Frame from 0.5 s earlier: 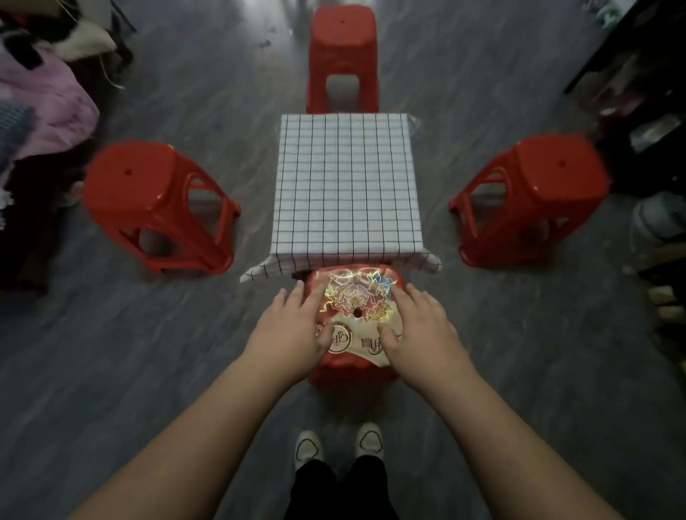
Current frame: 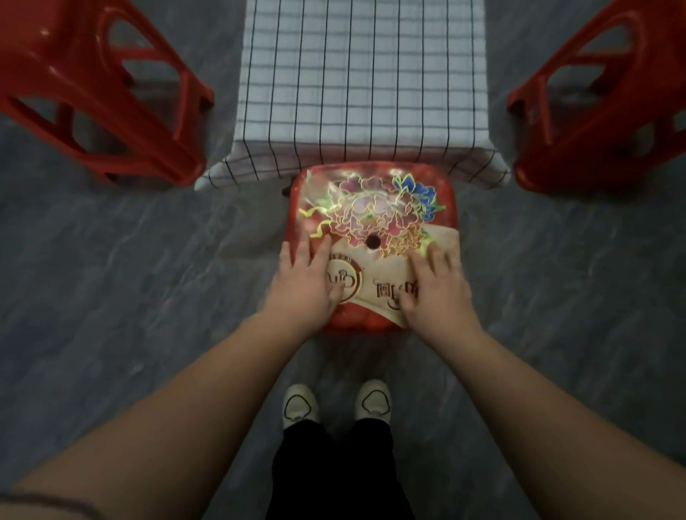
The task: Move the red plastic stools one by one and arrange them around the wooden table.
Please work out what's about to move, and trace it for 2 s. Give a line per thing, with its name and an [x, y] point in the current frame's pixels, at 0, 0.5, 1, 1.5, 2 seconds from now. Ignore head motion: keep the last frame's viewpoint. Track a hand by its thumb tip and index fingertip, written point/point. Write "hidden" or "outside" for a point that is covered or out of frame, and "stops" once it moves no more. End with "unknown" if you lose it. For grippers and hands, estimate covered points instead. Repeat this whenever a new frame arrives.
red plastic stool with floral seat: [372, 246] [375, 253] [363, 329] [367, 409] [371, 454]
left hand: [342, 279]/[326, 232] [348, 302]/[329, 248] [334, 379]/[316, 321] [337, 464]/[316, 403] [337, 515]/[319, 451]
right hand: [398, 289]/[413, 249] [397, 301]/[417, 258] [386, 381]/[407, 337] [393, 467]/[413, 418] outside/[417, 468]

